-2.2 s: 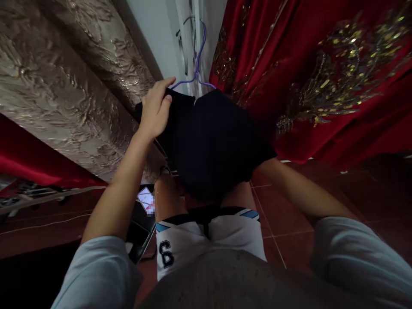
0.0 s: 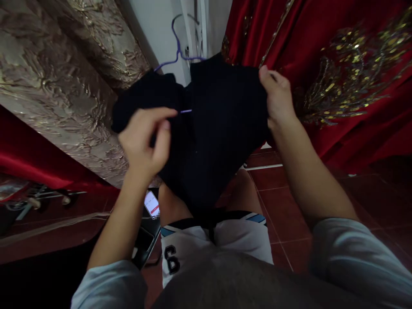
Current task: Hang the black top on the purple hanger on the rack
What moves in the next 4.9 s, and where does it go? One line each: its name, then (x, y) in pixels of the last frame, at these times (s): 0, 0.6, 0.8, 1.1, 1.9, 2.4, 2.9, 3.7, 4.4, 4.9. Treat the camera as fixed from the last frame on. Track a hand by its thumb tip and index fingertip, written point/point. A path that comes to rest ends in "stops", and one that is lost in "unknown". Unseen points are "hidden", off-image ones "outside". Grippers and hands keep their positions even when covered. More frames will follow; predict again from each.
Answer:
black top: (206, 129) (212, 135) (209, 133) (207, 136) (203, 135) (207, 137) (208, 157) (209, 164) (204, 160) (224, 137)
purple wire hanger: (182, 64) (199, 95) (199, 95) (199, 95) (199, 95) (199, 95) (199, 95) (199, 95) (208, 104) (196, 86)
left hand: (171, 124)/(176, 109) (208, 167)/(204, 164) (211, 169)/(199, 159) (208, 176)/(193, 168) (220, 169)/(219, 171) (196, 111)/(195, 111) (176, 145)/(175, 150) (186, 180)/(182, 183) (175, 115)/(169, 106) (172, 100)/(166, 104)
right hand: (260, 67)/(256, 81) (253, 143)/(262, 133) (218, 172)/(217, 175) (209, 175)/(208, 182) (211, 90)/(209, 112) (207, 129)/(212, 140) (210, 161)/(211, 170) (214, 122)/(214, 128) (237, 129)/(233, 126) (277, 88)/(270, 99)

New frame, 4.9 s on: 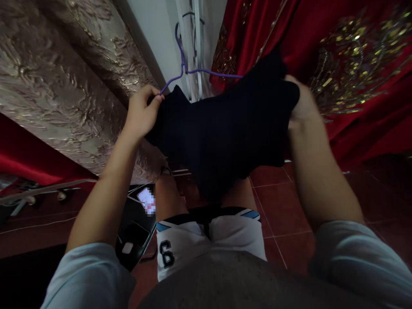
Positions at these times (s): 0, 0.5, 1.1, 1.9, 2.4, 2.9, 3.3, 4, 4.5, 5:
black top: (219, 133) (210, 133) (205, 168) (200, 129) (199, 138) (198, 137) (195, 132) (197, 131) (200, 134) (210, 128)
purple wire hanger: (189, 77) (191, 79) (175, 116) (214, 63) (202, 86) stops
left hand: (164, 93)/(158, 97) (167, 96)/(166, 93) (186, 116)/(185, 121) (154, 123)/(165, 110) (200, 154)/(200, 129) (191, 156)/(186, 156) (198, 171)/(198, 166) (204, 169)/(203, 168) (204, 118)/(204, 109) unknown

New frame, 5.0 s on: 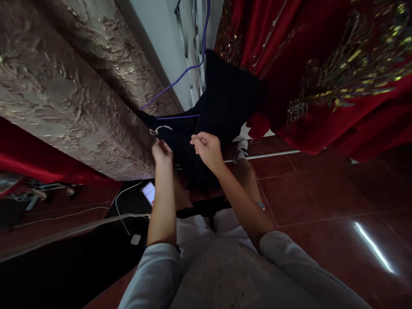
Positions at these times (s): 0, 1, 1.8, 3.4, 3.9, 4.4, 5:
black top: (212, 120) (209, 158) (193, 153) (217, 132) (217, 128) (226, 116) (224, 120)
purple wire hanger: (193, 84) (193, 84) (193, 84) (201, 63) (206, 65) (212, 48) (196, 23)
right hand: (194, 137)/(196, 147) (215, 120)/(209, 101) (212, 121)/(222, 130) unknown

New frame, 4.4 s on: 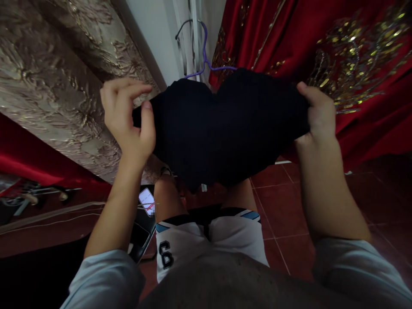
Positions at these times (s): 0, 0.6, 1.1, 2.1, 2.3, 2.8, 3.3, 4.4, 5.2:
black top: (219, 127) (215, 132) (167, 187) (206, 138) (201, 132) (201, 133) (190, 137) (211, 130) (196, 169)
purple wire hanger: (207, 71) (192, 56) (153, 156) (184, 91) stops
left hand: (153, 104)/(151, 91) (161, 105)/(172, 103) (146, 143)/(153, 133) (198, 169)/(201, 163) (200, 172)/(199, 169) (202, 180)/(199, 175) (210, 169)/(211, 171) (171, 143)/(170, 148) (193, 182)/(188, 185)
right hand: (297, 85)/(293, 93) (295, 127)/(267, 129) (210, 147)/(211, 140) (245, 125)/(262, 106) (210, 169)/(213, 171) (198, 176)/(200, 187) (194, 105)/(189, 118) (191, 150)/(189, 157) (193, 128)/(186, 123)

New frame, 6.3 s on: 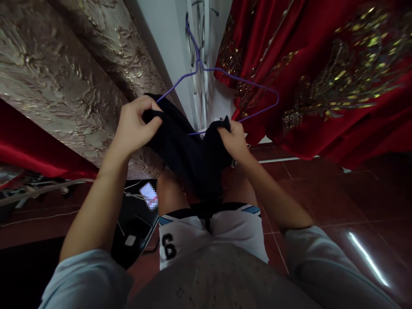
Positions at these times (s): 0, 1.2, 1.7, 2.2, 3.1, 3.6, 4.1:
black top: (195, 156) (224, 133) (209, 131) (212, 141) (196, 130) (202, 138) (206, 129)
purple wire hanger: (207, 93) (197, 75) (194, 73) (162, 89) (233, 69) (207, 78) (211, 79)
left hand: (157, 120)/(154, 118) (166, 96)/(169, 97) (157, 95)/(159, 104) (167, 93)/(167, 104) (134, 122)/(161, 128) (172, 154)/(168, 150) (178, 169)/(163, 160)

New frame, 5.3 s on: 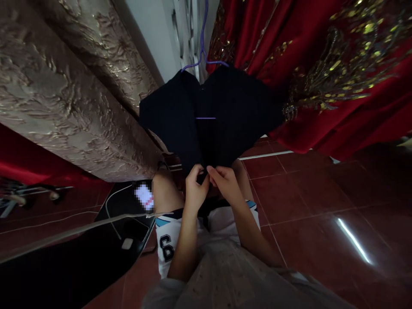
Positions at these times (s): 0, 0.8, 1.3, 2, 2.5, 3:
black top: (207, 120) (211, 126) (204, 119) (207, 157) (204, 159) (194, 148)
left hand: (209, 174)/(207, 170) (202, 115)/(198, 102) (131, 94)/(136, 96) (198, 134)/(197, 136) (194, 175)/(190, 174) (139, 132)/(144, 137)
right hand: (207, 167)/(212, 182) (208, 75)/(208, 103) (189, 131)/(194, 143) (212, 157)/(216, 152) (206, 126)/(200, 122) (219, 116)/(228, 126)

